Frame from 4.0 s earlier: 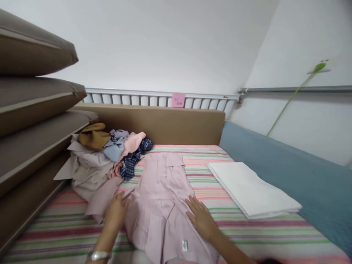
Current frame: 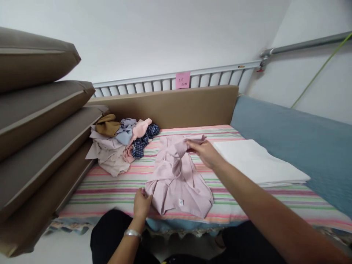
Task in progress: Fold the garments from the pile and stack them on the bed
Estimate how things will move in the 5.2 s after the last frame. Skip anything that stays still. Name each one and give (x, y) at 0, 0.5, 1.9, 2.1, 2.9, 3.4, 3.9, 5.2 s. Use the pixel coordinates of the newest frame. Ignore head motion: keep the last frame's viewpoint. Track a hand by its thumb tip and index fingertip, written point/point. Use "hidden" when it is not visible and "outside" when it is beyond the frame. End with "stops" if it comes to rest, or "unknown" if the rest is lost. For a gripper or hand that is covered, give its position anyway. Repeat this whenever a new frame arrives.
pale pink striped shirt: (176, 178) (181, 173) (181, 173) (182, 175) (177, 172) (180, 175) stops
left hand: (149, 194)/(141, 188) (151, 190)/(148, 183) (173, 170)/(170, 169) (170, 167)/(174, 170) (186, 179)/(186, 174) (174, 165)/(177, 164) (176, 155)/(178, 152) (170, 195)/(169, 183)
right hand: (187, 142)/(184, 142) (217, 112)/(217, 110) (189, 167)/(185, 164) (188, 179)/(187, 179) (185, 173)/(186, 173) (193, 174)/(185, 174) (189, 169)/(190, 170) (218, 146)/(219, 145)

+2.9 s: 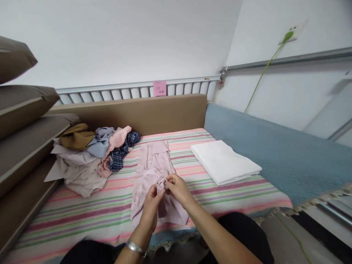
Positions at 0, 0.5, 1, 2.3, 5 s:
left hand: (164, 188)/(165, 183) (152, 175)/(155, 173) (154, 164)/(156, 161) (152, 207)/(150, 194) (150, 199)/(156, 199)
right hand: (164, 182)/(165, 181) (171, 182)/(164, 183) (167, 177)/(168, 179) (195, 149)/(195, 148) (163, 134)/(161, 133)

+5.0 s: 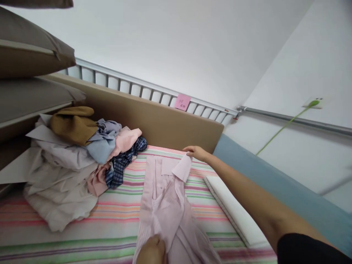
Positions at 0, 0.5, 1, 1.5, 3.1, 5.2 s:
pale pink striped shirt: (168, 213) (168, 207) (163, 207) (165, 214) (170, 230) (161, 203)
right hand: (188, 154)/(183, 151) (176, 155)/(175, 154) (152, 156)/(153, 155) (161, 168)/(161, 164) outside (206, 221)/(204, 208)

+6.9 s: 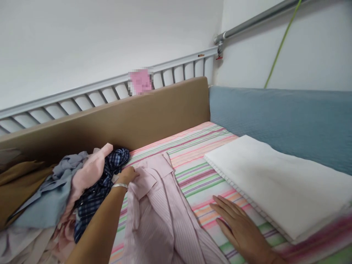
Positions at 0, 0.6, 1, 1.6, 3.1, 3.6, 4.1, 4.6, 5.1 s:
pale pink striped shirt: hidden (164, 234) outside outside (165, 211) (165, 213) (150, 224) outside outside
right hand: (218, 220)/(209, 205) (219, 219)/(209, 206) (200, 187)/(194, 172) (139, 159)/(143, 158) (141, 169)/(142, 160) (143, 170)/(144, 162) (133, 167)/(137, 164) outside outside

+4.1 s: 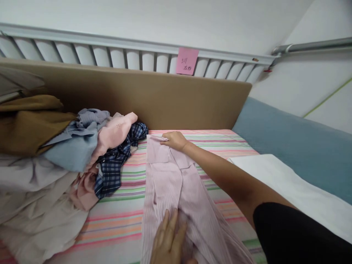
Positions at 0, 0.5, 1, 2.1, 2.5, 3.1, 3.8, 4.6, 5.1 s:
pale pink striped shirt: (179, 202) outside outside outside outside outside outside outside outside
left hand: (193, 255)/(185, 225) outside outside outside outside outside outside outside outside
right hand: (160, 143)/(164, 142) outside outside outside outside outside outside outside outside

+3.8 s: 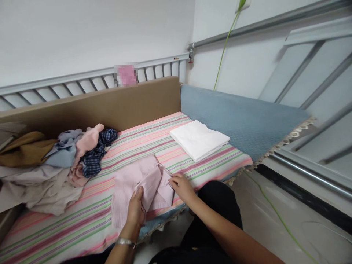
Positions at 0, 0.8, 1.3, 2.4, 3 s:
pale pink striped shirt: (140, 187) (138, 190) (142, 191) (140, 196) (137, 197)
left hand: (143, 187)/(144, 183) (162, 198)/(166, 188) (130, 205)/(134, 199) (117, 212)/(117, 219) (115, 209)/(115, 216)
right hand: (171, 181)/(168, 183) (164, 204)/(158, 205) (178, 184)/(176, 182) (165, 196)/(164, 182) (160, 195)/(158, 182)

